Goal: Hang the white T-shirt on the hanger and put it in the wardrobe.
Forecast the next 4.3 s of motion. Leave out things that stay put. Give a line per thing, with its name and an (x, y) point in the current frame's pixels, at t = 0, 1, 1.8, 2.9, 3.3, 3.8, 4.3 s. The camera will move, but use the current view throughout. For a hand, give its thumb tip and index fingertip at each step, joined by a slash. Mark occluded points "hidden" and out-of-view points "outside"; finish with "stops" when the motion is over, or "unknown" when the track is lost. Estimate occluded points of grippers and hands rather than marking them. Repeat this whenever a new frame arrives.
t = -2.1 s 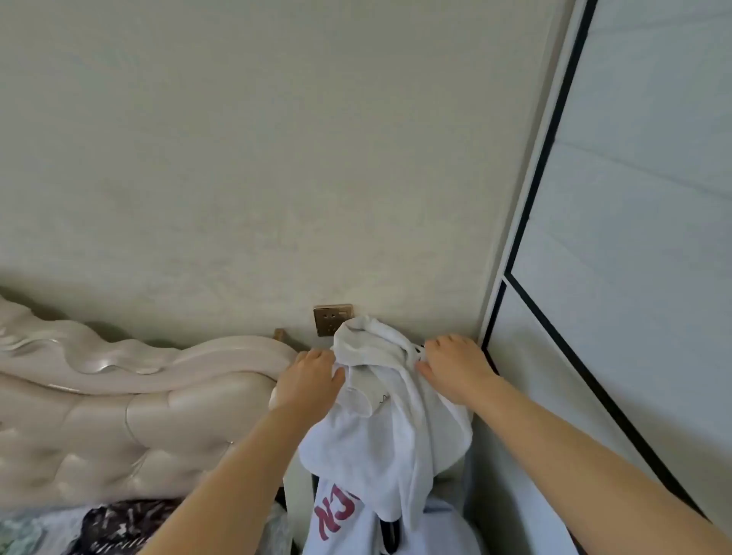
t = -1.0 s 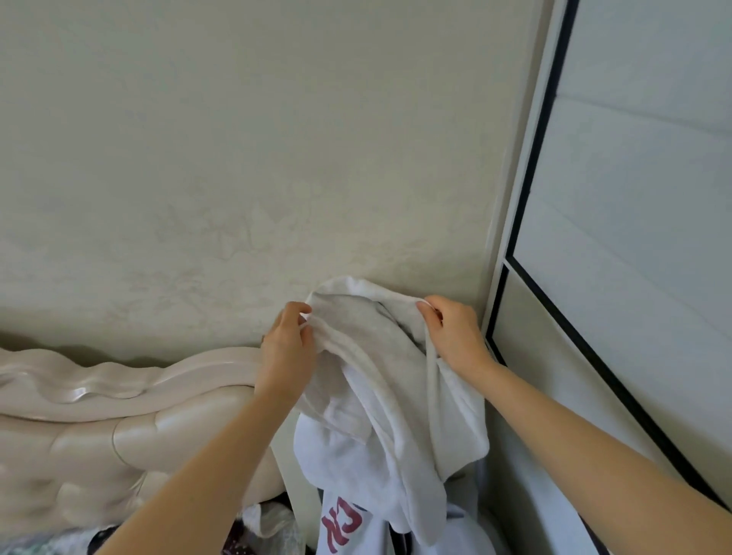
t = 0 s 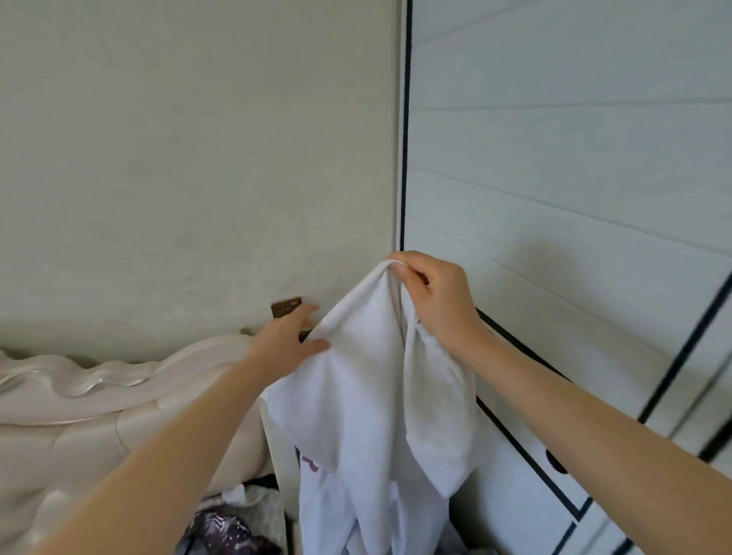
white T-shirt with red script: (372, 395) outside hidden hidden hidden hidden hidden
left hand: (324, 341)/(316, 320) (618, 511)/(653, 527) outside unknown
right hand: (400, 263)/(387, 264) outside unknown

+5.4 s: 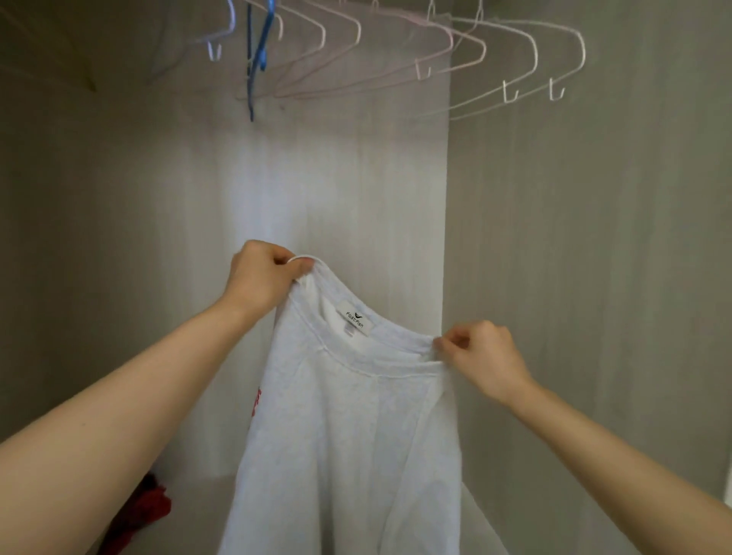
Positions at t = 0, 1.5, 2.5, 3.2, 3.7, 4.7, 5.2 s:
white T-shirt with red script: (349, 435) (384, 256) (393, 247) (386, 325) (372, 375) (338, 432) (318, 451)
white wire hanger: (515, 63) (480, 60) (498, 41) (527, 115) (514, 197) (434, 337) (392, 340)
left hand: (310, 257)/(300, 277) (391, 144)/(377, 162) (397, 167)/(380, 183) (381, 200)/(367, 210) (371, 253)/(349, 261) (316, 285)/(292, 293) (285, 301)/(261, 308)
right hand: (441, 338)/(446, 357) (542, 23)/(553, 18) (532, 34)/(515, 46) (553, 117)/(544, 120) (531, 241)/(520, 253) (444, 282)/(426, 290) (404, 287)/(385, 296)

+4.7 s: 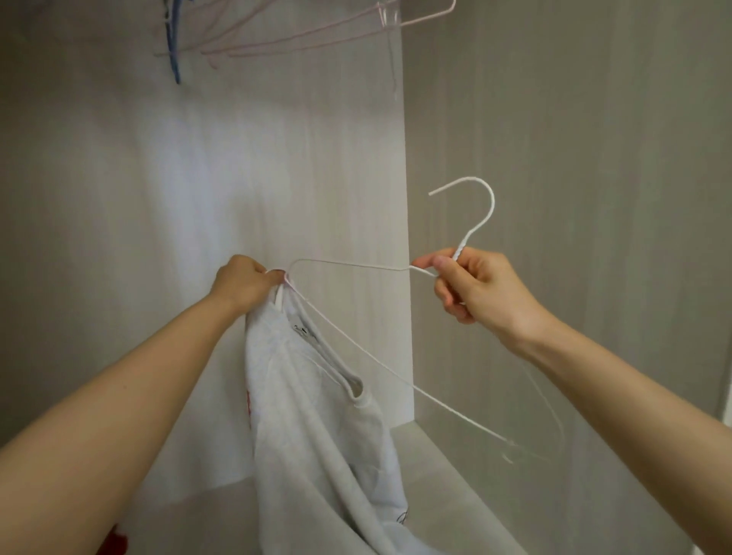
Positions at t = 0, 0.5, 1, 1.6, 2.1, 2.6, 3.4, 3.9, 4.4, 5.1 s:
white T-shirt with red script: (326, 435) (304, 459) (298, 459) (342, 449) (308, 471) (273, 492) (231, 515) (281, 470) (312, 392) (302, 336)
white wire hanger: (435, 320) (387, 327) (353, 342) (378, 318) (345, 334) (289, 317) (183, 326) (221, 317) (303, 232) (295, 157)
left hand: (282, 273)/(256, 284) (246, 294)/(218, 306) (293, 293)/(261, 307) (312, 273)/(283, 306) (304, 295)/(297, 305) (251, 288)/(256, 309) (136, 291)/(124, 321) (176, 292)/(182, 312) (224, 218)/(222, 233) (191, 131)/(178, 164)
right hand: (437, 257)/(417, 268) (389, 267)/(370, 279) (351, 290)/(335, 304) (368, 263)/(364, 278) (332, 266)/(332, 277) (301, 339)/(288, 323) (331, 409)/(339, 406) (355, 304)/(350, 319) (339, 199)/(327, 204) (346, 151)/(326, 123)

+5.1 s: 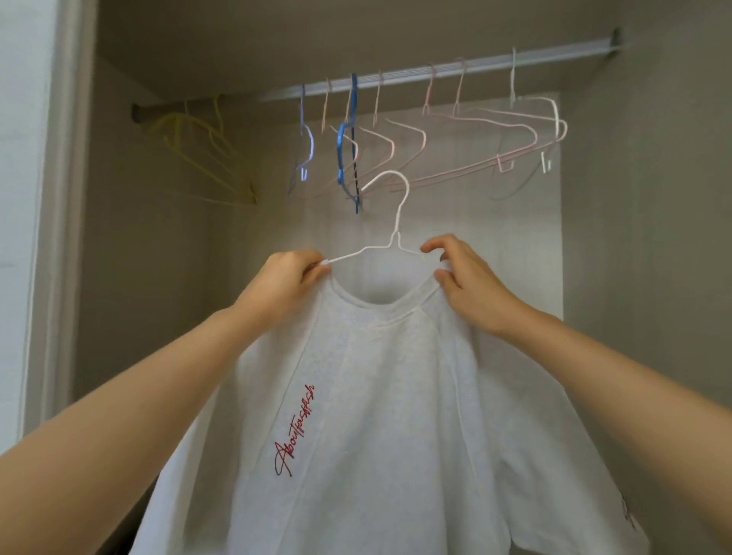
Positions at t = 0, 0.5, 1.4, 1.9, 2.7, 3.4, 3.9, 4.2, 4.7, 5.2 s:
white T-shirt with red script: (372, 429) (384, 436) (480, 456) (527, 455) (639, 387) (585, 275) (575, 288) (587, 297) (561, 340) (553, 329)
white wire hanger: (392, 278) (387, 287) (484, 314) (532, 318) (608, 173) (597, 98) (566, 125) (566, 128) (556, 126) hidden
left hand: (323, 264)/(312, 285) (320, 278)/(314, 294) (434, 298)/(428, 314) (476, 322)/(477, 334) (726, 331)/(655, 233) (565, 210)/(572, 204) (549, 239)/(559, 238) (565, 257)/(562, 253) (513, 334)/(520, 336) (430, 392)/(433, 384)
right hand: (439, 272)/(422, 251) (456, 295)/(441, 309) (565, 374)/(526, 337) (591, 354)/(569, 340) (626, 179)/(630, 176) (614, 93)/(611, 89) (572, 135)/(577, 131) (591, 141)/(594, 125) (552, 279)/(566, 220) (490, 397)/(496, 344)

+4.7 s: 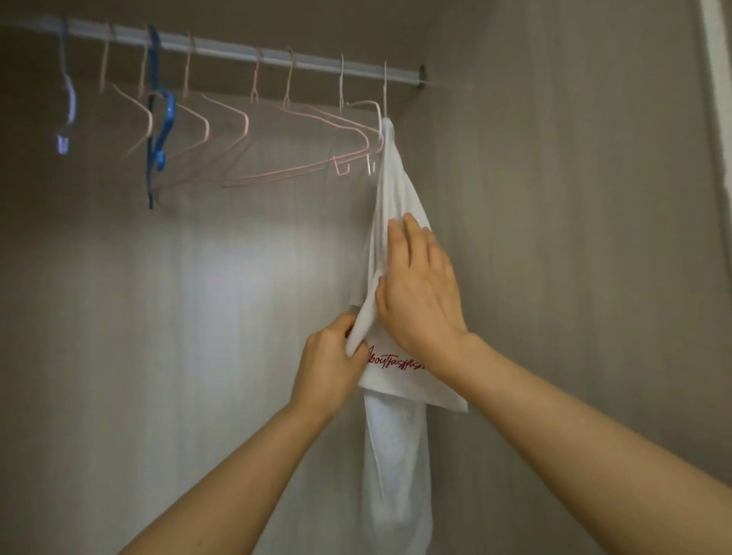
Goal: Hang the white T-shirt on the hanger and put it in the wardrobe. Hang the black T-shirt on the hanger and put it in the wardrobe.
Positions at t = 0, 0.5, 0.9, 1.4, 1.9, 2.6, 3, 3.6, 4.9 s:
left hand: (357, 342)/(364, 344) (269, 433)/(272, 421) outside unknown
right hand: (390, 284)/(398, 226) (338, 422)/(341, 359) outside unknown

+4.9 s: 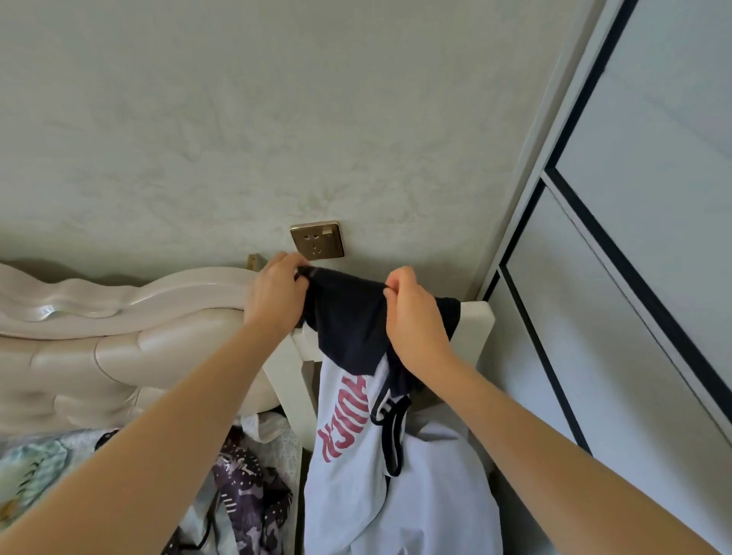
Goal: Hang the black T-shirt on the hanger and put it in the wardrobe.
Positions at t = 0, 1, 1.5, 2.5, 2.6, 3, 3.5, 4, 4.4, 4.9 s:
black T-shirt with pink print: (360, 320) (382, 375) (394, 392) outside outside hidden hidden hidden hidden hidden
left hand: (297, 271)/(308, 269) (352, 379)/(374, 368) (337, 332)/(353, 344) unknown
right hand: (388, 283)/(386, 288) (410, 326)/(389, 314) (431, 379)/(411, 384) outside outside unknown

